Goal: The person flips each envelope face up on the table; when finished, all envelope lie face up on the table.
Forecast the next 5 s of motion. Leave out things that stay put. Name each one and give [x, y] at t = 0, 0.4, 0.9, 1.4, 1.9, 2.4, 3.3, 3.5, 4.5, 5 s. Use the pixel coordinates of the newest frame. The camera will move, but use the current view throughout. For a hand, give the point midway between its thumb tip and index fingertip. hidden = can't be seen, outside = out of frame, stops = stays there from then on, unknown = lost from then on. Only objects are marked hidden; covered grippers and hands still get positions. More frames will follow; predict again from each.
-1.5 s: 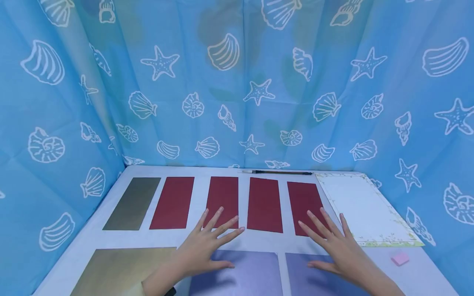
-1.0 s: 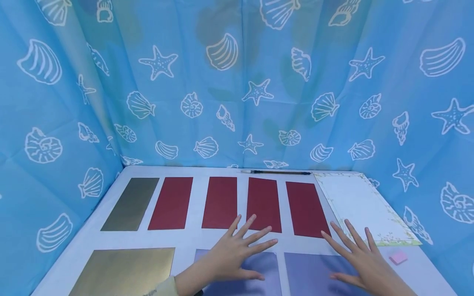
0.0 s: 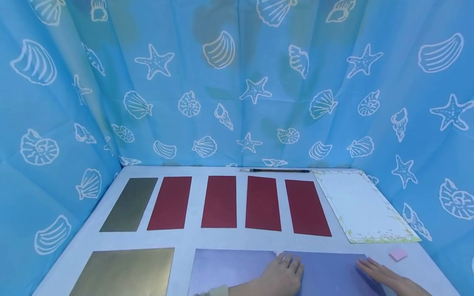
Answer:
purple envelope: [333, 278] [334, 279] [336, 280] [343, 271] [347, 272] [344, 271] [341, 269] [341, 270] [339, 279] [337, 278]
left hand: [306, 275] [302, 277] [305, 282] [310, 277] [310, 269] [307, 261] [303, 249] [303, 249] [299, 253] [302, 283]
right hand: [359, 276] [366, 285] [372, 285] [382, 274] [391, 266] [387, 258] [373, 247] [371, 248] [368, 255] [363, 268]

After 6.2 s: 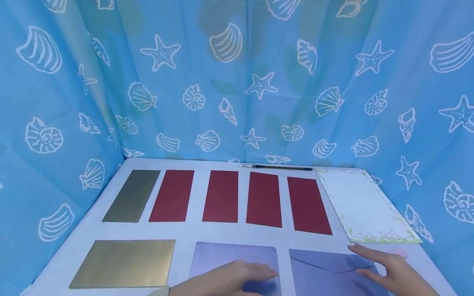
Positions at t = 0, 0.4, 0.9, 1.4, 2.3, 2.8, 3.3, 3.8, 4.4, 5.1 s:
purple envelope: [236, 267] [236, 267] [236, 267] [236, 267] [236, 267] [236, 267] [235, 268] [235, 268] [235, 258] [232, 258]
left hand: [275, 280] [258, 278] [234, 271] [219, 267] [203, 269] [205, 271] [205, 273] [206, 271] [201, 254] [196, 248]
right hand: [349, 255] [333, 250] [309, 245] [290, 246] [272, 265] [269, 270] [267, 275] [272, 271] [273, 256] [273, 242]

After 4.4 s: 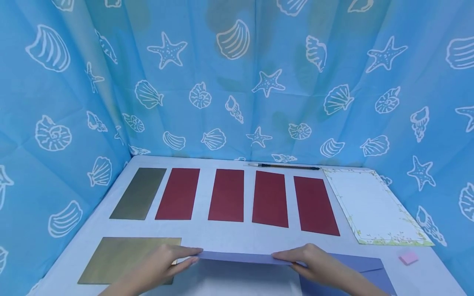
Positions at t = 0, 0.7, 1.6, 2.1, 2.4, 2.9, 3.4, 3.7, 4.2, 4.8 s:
left hand: [207, 253] [202, 247] [210, 236] [213, 239] [213, 239] [209, 257] [210, 268] [209, 270] [198, 266] [185, 262]
right hand: [280, 257] [280, 243] [276, 235] [276, 239] [276, 239] [278, 251] [277, 259] [275, 256] [266, 245] [249, 241]

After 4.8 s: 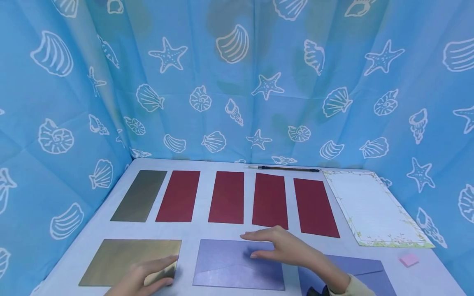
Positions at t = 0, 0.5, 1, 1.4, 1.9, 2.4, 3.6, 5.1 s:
gold envelope: [133, 261] [133, 261] [133, 261] [133, 261] [133, 261] [131, 262] [128, 259] [128, 253]
left hand: [185, 264] [164, 266] [136, 267] [117, 268] [109, 268] [108, 267] [104, 263] [101, 236]
right hand: [249, 243] [220, 240] [196, 241] [181, 245] [173, 257] [170, 263] [172, 263] [175, 244]

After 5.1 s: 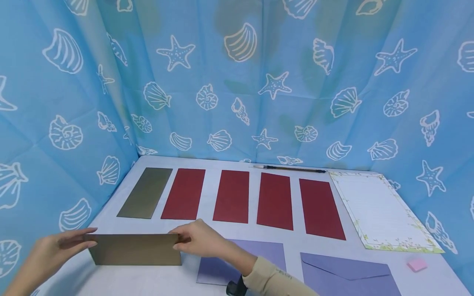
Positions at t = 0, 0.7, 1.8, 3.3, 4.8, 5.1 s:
gold envelope: [134, 249] [142, 250] [149, 255] stops
left hand: [108, 232] [122, 230] [133, 232] [128, 254] [135, 213] [139, 211]
right hand: [181, 242] [183, 231] [189, 236] [196, 247] [160, 211] [157, 210]

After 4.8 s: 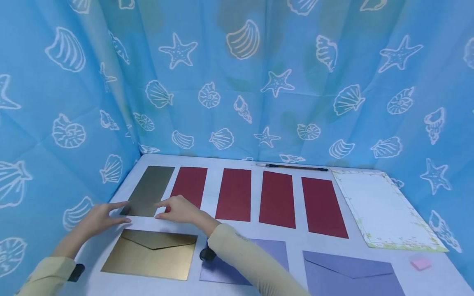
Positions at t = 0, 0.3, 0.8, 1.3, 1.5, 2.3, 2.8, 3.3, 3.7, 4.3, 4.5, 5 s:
left hand: [138, 211] [142, 209] [144, 208] [146, 208] [145, 208] [147, 209] [145, 210] [140, 211] [140, 209] [138, 197] [136, 199] [135, 204]
right hand: [163, 209] [160, 208] [164, 210] [162, 210] [162, 210] [170, 194] [169, 193] [165, 187] [161, 194] [158, 207] [158, 210] [158, 211]

